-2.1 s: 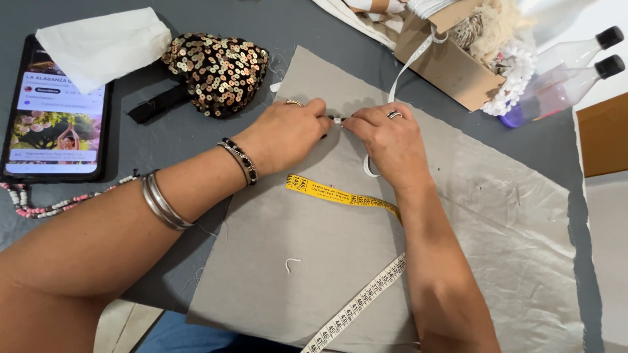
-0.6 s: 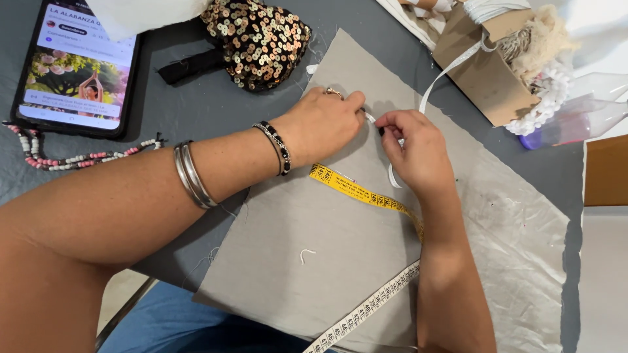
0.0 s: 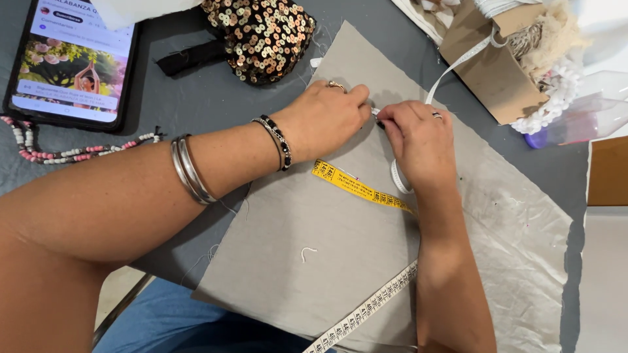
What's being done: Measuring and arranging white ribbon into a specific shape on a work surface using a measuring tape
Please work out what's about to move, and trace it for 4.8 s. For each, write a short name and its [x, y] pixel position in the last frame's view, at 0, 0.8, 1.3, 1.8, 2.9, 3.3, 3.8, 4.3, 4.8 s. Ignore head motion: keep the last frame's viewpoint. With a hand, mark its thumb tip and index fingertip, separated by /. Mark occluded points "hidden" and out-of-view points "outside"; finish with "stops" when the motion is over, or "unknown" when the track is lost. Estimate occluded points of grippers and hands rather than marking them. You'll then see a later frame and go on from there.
white ribbon: [377, 112] [376, 113] [375, 111] [385, 146] [383, 134] [367, 129] [370, 122] [376, 120] [378, 125]
left hand: [347, 116]/[356, 114] [347, 116]/[353, 115] [346, 118]/[354, 117] [347, 118]/[354, 119] [348, 112]/[352, 120] [346, 110]/[361, 123] [351, 112]/[351, 118] [357, 110]/[377, 108] [358, 116]/[367, 123]
right hand: [384, 123]/[382, 119] [383, 121]/[383, 116] [379, 119]/[383, 110] [389, 108]/[388, 110] [372, 135]/[369, 127] [374, 148]/[371, 141] [382, 154]/[372, 141] [391, 155]/[377, 136] [389, 157]/[378, 144]

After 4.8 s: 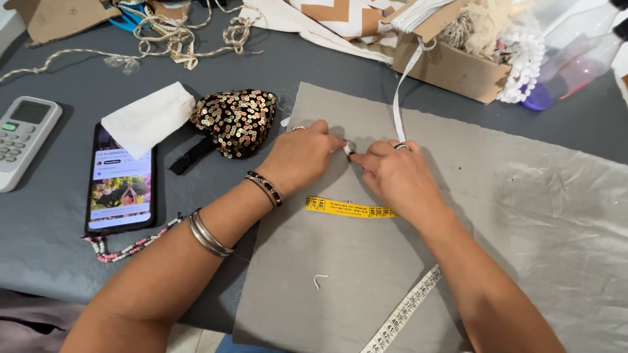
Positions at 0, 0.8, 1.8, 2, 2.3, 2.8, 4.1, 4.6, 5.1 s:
white ribbon: [348, 150] [346, 157] [348, 170] [349, 173] [350, 175] [350, 177] [354, 178] stops
right hand: [369, 172]/[356, 165] [363, 180]/[358, 176] [361, 202]/[360, 194] [363, 208]/[365, 199] [367, 208]/[364, 202] [373, 213]/[364, 208] [374, 221]/[368, 217] stops

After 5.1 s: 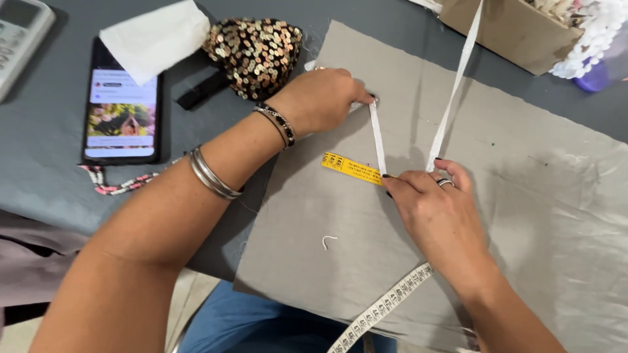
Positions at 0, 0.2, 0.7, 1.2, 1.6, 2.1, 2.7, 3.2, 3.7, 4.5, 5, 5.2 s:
left hand: [348, 96]/[369, 105] [345, 101]/[372, 101] [344, 102]/[374, 101] [345, 100]/[373, 99] [354, 102]/[374, 101] [347, 100]/[373, 103] [346, 96]/[373, 100] [345, 98]/[374, 99] [352, 97]/[371, 83] [359, 192]/[374, 181] [360, 191]/[366, 193] [361, 194]/[369, 185]
right hand: [397, 191]/[389, 188] [394, 184]/[385, 181] [393, 188]/[386, 181] [393, 186]/[385, 181] [392, 187]/[385, 181] [393, 190]/[386, 182] [397, 189]/[386, 183] [394, 188]/[385, 183] [394, 189]/[386, 182] [400, 186]/[388, 181] [401, 183]/[394, 176] [412, 188]/[390, 171]

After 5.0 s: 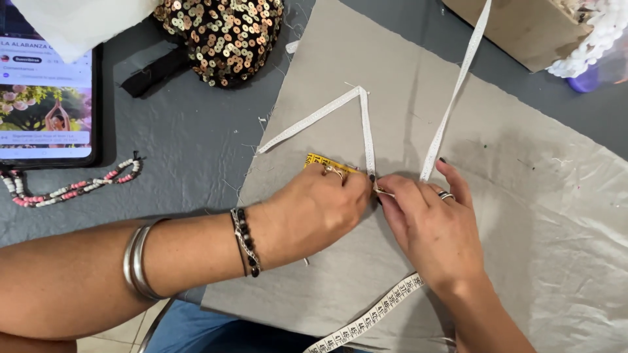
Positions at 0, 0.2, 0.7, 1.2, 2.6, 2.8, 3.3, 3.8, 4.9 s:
white ribbon: [368, 137] [368, 137] [367, 139] [364, 145] [371, 161] [369, 157] [369, 146] stops
cardboard ribbon spool: hidden hidden outside outside [519, 314] stops
left hand: [346, 197]/[351, 199] [346, 201]/[355, 190] [346, 201]/[352, 194] [333, 204]/[347, 195] [341, 202]/[349, 198] [343, 204]/[351, 201] [334, 205]/[353, 197] [348, 207]/[363, 185] [340, 199]/[357, 191]
right hand: [390, 190]/[384, 182] [402, 195]/[380, 177] [405, 207]/[407, 198] outside [480, 278]/[464, 246] [403, 220]/[385, 205] [376, 220]/[376, 202] [372, 220]/[377, 202] [381, 212]/[376, 194]

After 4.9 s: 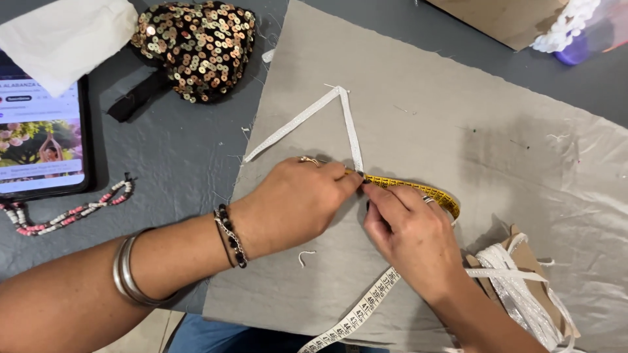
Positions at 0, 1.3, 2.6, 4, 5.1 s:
yellow and white measuring tape: [402, 183] [402, 183] [359, 189] [369, 185] [367, 181]
left hand: [333, 195]/[349, 185] [359, 234]/[357, 177] [363, 236]/[355, 179] [363, 237]/[356, 186] [356, 235]/[350, 187]
right hand: [374, 203]/[367, 186] [370, 210]/[365, 193] [362, 164]/[362, 163] [382, 196]/[377, 180] [380, 198]/[376, 193]

